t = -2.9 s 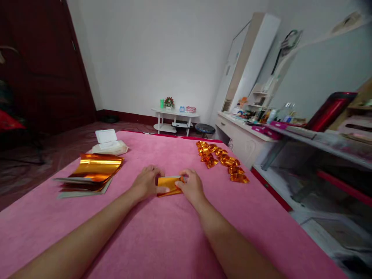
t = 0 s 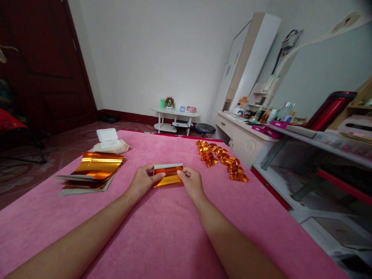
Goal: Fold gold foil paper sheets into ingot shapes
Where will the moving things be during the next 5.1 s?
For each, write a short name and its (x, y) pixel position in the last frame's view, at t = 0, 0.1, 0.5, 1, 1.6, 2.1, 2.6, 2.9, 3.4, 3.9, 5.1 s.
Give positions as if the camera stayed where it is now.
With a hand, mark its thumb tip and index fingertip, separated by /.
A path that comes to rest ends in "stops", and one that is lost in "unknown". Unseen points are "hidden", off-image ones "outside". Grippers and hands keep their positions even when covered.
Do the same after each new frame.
left hand: (168, 175)/(166, 170) (168, 175)/(166, 171) (167, 175)/(166, 171) (167, 175)/(167, 172) (167, 176)/(166, 173) (167, 175)/(166, 173) (167, 175)/(167, 172) (166, 173)/(164, 174) (163, 169)/(160, 178) stops
right hand: (179, 171)/(179, 177) (179, 171)/(180, 178) (179, 172)/(180, 178) (179, 172)/(179, 177) (179, 172)/(179, 177) (179, 172)/(177, 176) (181, 170)/(179, 174) (182, 168)/(179, 174) (182, 169)/(180, 169) stops

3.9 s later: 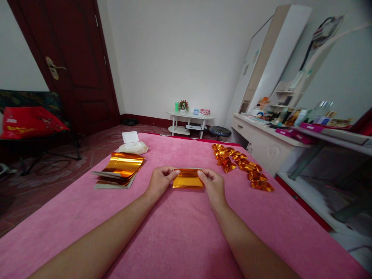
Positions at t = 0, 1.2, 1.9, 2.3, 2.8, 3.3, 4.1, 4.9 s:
gold foil paper sheet with grey backing: (188, 178) (189, 178) (189, 179) (190, 179) (189, 179) (190, 179) (186, 185) (186, 188)
left hand: (181, 171)/(176, 178) (181, 171)/(175, 180) (181, 171)/(177, 179) (182, 173)/(179, 180) (181, 173)/(180, 179) (182, 174)/(179, 180) (177, 180)/(173, 185) (182, 194)/(186, 187)
right hand: (200, 171)/(198, 173) (199, 172)/(196, 173) (201, 171)/(198, 176) (202, 171)/(200, 178) (201, 170)/(198, 173) (202, 170)/(200, 176) (195, 178)/(196, 184) (197, 182)/(197, 181)

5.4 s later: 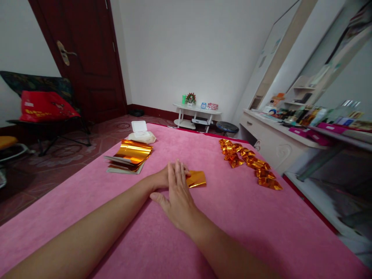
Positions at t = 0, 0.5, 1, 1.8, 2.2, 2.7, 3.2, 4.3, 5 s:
gold foil paper sheet with grey backing: (193, 179) (190, 178) (188, 177) (189, 178) (193, 175) (194, 177) (195, 186) (193, 194) (193, 187)
right hand: (150, 195)/(169, 164) (175, 214)/(191, 183) (173, 214)/(188, 176) (197, 187)/(190, 186) (200, 182)/(194, 182) (203, 181)/(198, 182) (211, 176)/(210, 181) (204, 177)/(206, 185) (205, 175)/(206, 183)

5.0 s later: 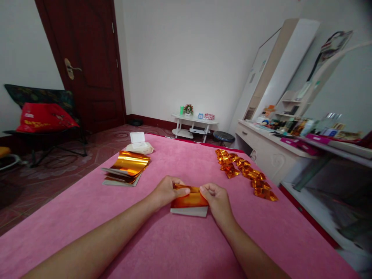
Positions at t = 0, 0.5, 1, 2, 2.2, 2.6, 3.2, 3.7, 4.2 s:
gold foil paper sheet with grey backing: (189, 200) (182, 193) (193, 195) (193, 181) (188, 183) (186, 190) (186, 193) (189, 194) (194, 188)
left hand: (191, 187)/(186, 189) (186, 183)/(184, 188) (184, 178)/(188, 183) (179, 176)/(183, 176) (174, 180)/(181, 182) (171, 191)/(179, 195) (181, 203)/(186, 194) (179, 188)/(184, 178) (187, 218)/(195, 195)
right hand: (201, 186)/(202, 195) (197, 196)/(190, 193) (203, 188)/(200, 193) (208, 186)/(203, 182) (206, 189)/(199, 187) (198, 199)/(193, 191) (200, 196)/(194, 198) (202, 192)/(201, 197) (207, 187)/(207, 181)

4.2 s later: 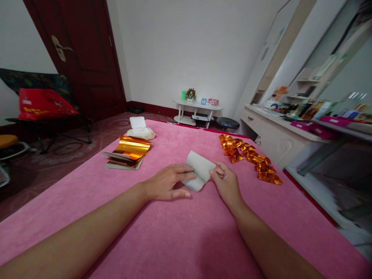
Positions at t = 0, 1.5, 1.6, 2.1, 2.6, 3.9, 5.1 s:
gold foil paper sheet with grey backing: (197, 171) (194, 170) (193, 172) (192, 185) (188, 180) (185, 179) (185, 180)
left hand: (190, 199)/(198, 178) (179, 172)/(194, 167) (182, 176)/(195, 171) (181, 193)/(196, 188) (189, 199)/(195, 190) (177, 190)/(172, 195) (174, 189)/(174, 186)
right hand: (211, 170)/(211, 165) (209, 172)/(201, 166) (208, 173)/(199, 166) (207, 180)/(194, 172) (206, 185)/(192, 178) (197, 185)/(201, 190) (199, 186)/(202, 192)

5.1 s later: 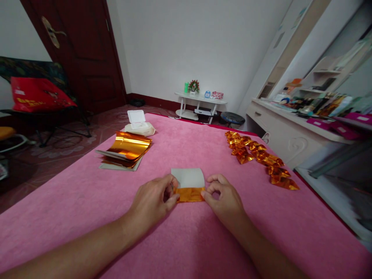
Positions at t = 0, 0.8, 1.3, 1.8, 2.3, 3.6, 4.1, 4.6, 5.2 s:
gold foil paper sheet with grey backing: (188, 185) (187, 188) (187, 185) (187, 184) (187, 183) (188, 179) (193, 169) (198, 171) (195, 173)
left hand: (176, 196)/(176, 192) (176, 205)/(181, 208) (174, 195)/(170, 201) (173, 192)/(171, 197) (173, 189)/(171, 196) (177, 194)/(171, 184) (188, 176)/(182, 177) (185, 180)/(176, 154) (187, 186)/(188, 178)
right hand: (205, 192)/(208, 199) (203, 200)/(202, 204) (202, 192)/(209, 201) (206, 190)/(210, 199) (205, 188)/(208, 197) (203, 185)/(208, 194) (206, 183)/(207, 185) (206, 184)/(208, 188) (206, 185)/(209, 189)

